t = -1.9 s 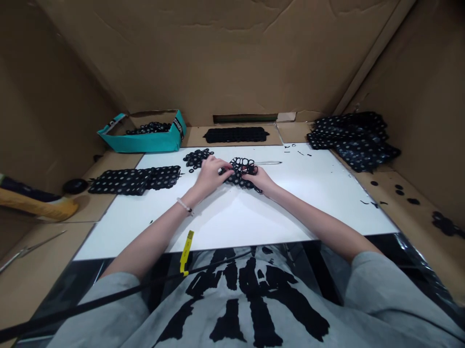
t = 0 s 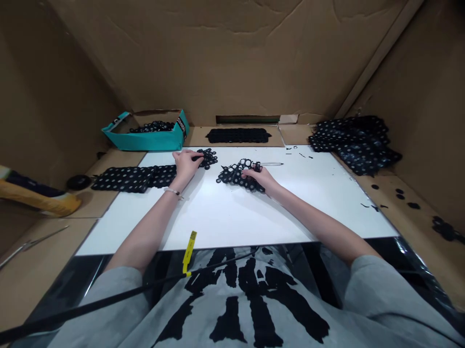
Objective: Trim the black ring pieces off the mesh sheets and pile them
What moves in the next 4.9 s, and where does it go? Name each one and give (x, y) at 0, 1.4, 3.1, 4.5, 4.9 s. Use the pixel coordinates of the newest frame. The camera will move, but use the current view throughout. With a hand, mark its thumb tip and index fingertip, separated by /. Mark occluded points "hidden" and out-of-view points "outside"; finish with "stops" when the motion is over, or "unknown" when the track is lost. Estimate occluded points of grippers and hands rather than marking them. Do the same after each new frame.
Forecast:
left hand: (203, 156)/(203, 155) (224, 167)/(226, 165) unknown

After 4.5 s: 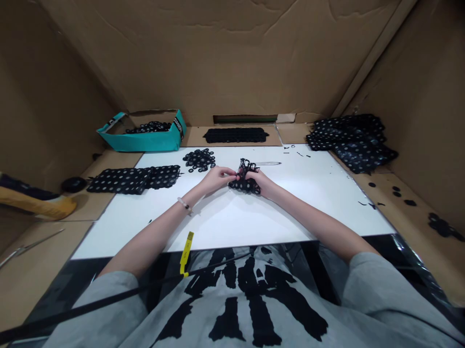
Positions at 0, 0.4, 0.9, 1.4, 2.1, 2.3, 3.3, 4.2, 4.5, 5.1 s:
left hand: (238, 178)/(238, 178) (226, 166)/(226, 168) (230, 171)/(226, 174) (229, 169)/(227, 172) (201, 159)/(200, 160) (220, 167)/(218, 167) (225, 172)/(222, 173) (235, 181)/(233, 178) (227, 170)/(226, 171) (232, 174)/(230, 171)

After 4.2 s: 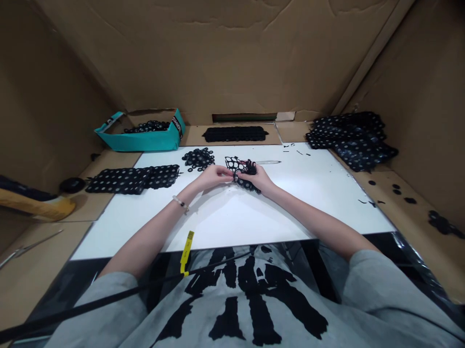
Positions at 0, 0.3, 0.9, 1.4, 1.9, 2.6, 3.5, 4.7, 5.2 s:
left hand: (235, 180)/(232, 178) (227, 170)/(225, 170) (231, 174)/(229, 171) (210, 158)/(213, 161) (214, 164)/(218, 161) (238, 179)/(236, 177) (234, 176)/(232, 173) (235, 176)/(235, 175) (201, 157)/(202, 159)

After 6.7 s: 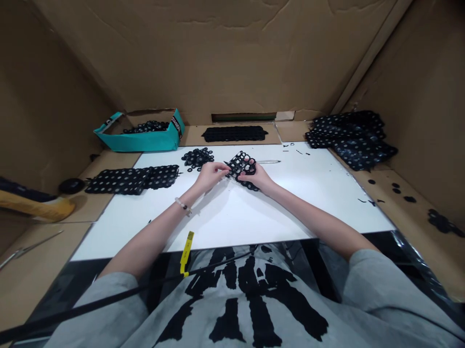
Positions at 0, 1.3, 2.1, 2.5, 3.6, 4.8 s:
left hand: (227, 170)/(229, 170) (204, 156)/(205, 157) (206, 157)/(207, 157) (224, 168)/(224, 166) (232, 175)/(230, 172) (196, 154)/(194, 154)

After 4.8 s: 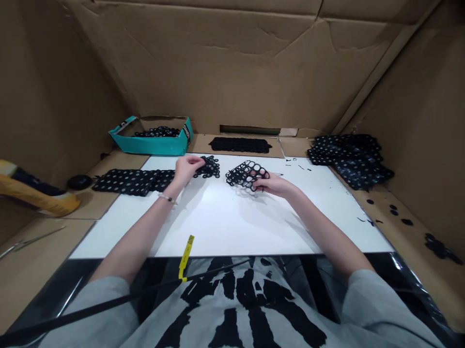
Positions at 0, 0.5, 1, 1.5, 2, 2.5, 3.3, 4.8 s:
black ring mesh sheet: (246, 175) (241, 151) (239, 145) (237, 142) (241, 145) stops
black ring mesh sheet: (137, 181) (137, 181) (137, 181) (137, 181) (137, 181) (142, 183) (193, 173) (218, 201)
slim white trimming tool: (272, 174) (272, 174) (272, 174) (272, 174) (272, 174) (272, 174) hidden (285, 167)
left hand: (205, 161)/(203, 160) (198, 162)/(201, 160) (191, 162)/(195, 157) (192, 166)/(196, 157) (176, 159)/(179, 152) (162, 177)/(162, 177) (172, 143)/(169, 146) (250, 194)/(250, 193)
right hand: (252, 185)/(251, 174) (248, 126)/(255, 125) unknown

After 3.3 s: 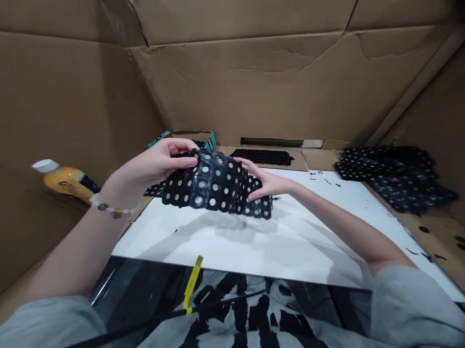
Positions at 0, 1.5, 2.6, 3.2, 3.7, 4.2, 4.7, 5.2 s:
black ring mesh sheet: (217, 184) (237, 212) stops
slim white trimming tool: hidden (310, 180) (250, 203) (233, 210) (232, 210) (234, 210) (230, 213) (229, 213)
left hand: (202, 158)/(198, 159) (270, 207)/(271, 205) (205, 218)/(204, 213) (207, 219)/(202, 207) (207, 220)/(205, 204) stops
right hand: (247, 202)/(233, 171) (296, 180)/(296, 176) (227, 206)/(226, 210) (213, 215)/(214, 213) (215, 215)/(216, 213) (220, 215)/(217, 214) (215, 217)/(215, 218) (215, 215)/(214, 218)

